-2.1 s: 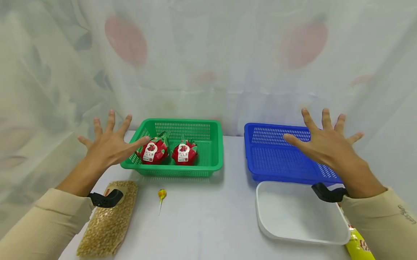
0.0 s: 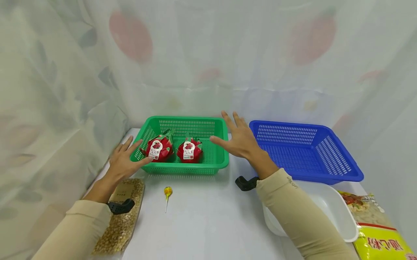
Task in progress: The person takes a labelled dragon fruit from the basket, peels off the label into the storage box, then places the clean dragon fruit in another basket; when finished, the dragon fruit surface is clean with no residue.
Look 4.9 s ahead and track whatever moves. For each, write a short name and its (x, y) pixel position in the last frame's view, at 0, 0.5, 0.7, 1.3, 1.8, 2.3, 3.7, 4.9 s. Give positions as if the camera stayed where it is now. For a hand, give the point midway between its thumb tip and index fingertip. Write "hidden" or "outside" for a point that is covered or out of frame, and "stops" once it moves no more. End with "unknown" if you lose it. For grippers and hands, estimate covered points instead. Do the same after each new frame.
red dragon fruit: (190, 152) (190, 152) (190, 152) (190, 152) (188, 151) (188, 151) (203, 156) (212, 211)
white fruit label with red print: (188, 151) (188, 151) (188, 151) (188, 151) (187, 148) (188, 148) (211, 157) (223, 210)

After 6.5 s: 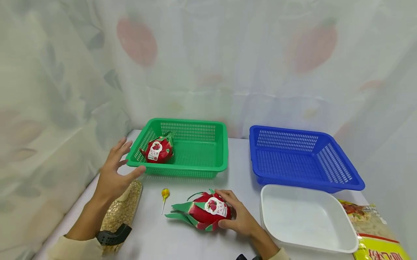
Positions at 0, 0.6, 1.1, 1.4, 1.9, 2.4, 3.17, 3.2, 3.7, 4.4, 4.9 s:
white fruit label with red print: (216, 207) (217, 207) (216, 206) (215, 206) (213, 204) (215, 205) (220, 205) (221, 206) (242, 189) (283, 197) (277, 209)
left hand: (132, 156) (177, 189) (200, 201) (203, 208) stops
right hand: (211, 207) (212, 206) (212, 205) (212, 205) (209, 194) (203, 202) (213, 202) (214, 202) (238, 179) (279, 189) (273, 204)

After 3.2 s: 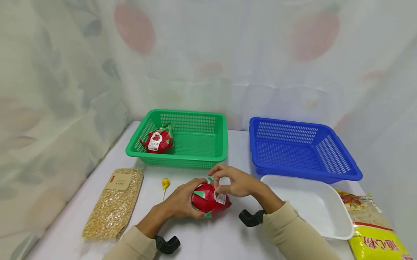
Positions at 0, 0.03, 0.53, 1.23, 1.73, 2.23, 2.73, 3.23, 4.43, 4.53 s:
white fruit label with red print: (220, 195) (220, 195) (241, 179) (281, 187) (275, 199) (274, 205) stops
right hand: (212, 192) (213, 192) (237, 169) (278, 179) (271, 195) (271, 201) (270, 205) (271, 199) (340, 151) (345, 150)

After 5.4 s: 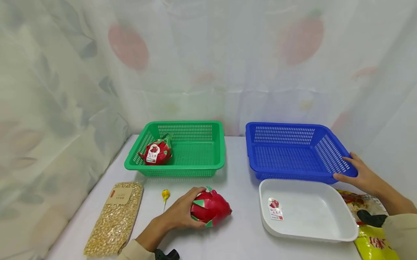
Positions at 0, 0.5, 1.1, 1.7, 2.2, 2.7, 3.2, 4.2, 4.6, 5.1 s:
red dragon fruit: (210, 207) (214, 203) (236, 178) (265, 151) (283, 154) (292, 157) (291, 164) (309, 163) (313, 161) (313, 161)
left hand: (203, 208) (207, 203) (229, 179) (257, 149) (277, 152) (287, 156) (286, 162) (300, 159) (305, 156) (292, 138)

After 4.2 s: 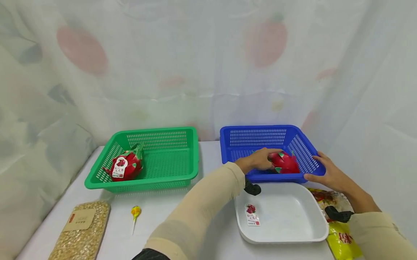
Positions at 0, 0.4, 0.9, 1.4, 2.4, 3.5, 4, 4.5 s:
left hand: (275, 160) (279, 157) (266, 141) (244, 131) (162, 134) (99, 154) (95, 162) (98, 167)

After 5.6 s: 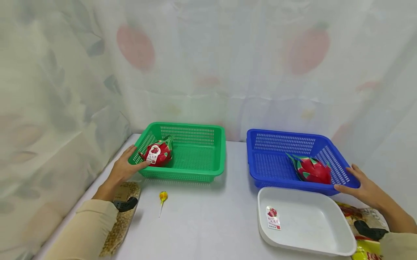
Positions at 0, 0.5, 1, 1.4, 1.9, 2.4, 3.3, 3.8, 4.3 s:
right hand: (340, 177) (338, 162) (316, 148) (277, 138) (227, 136) (191, 141) (160, 143) (154, 147) (150, 151)

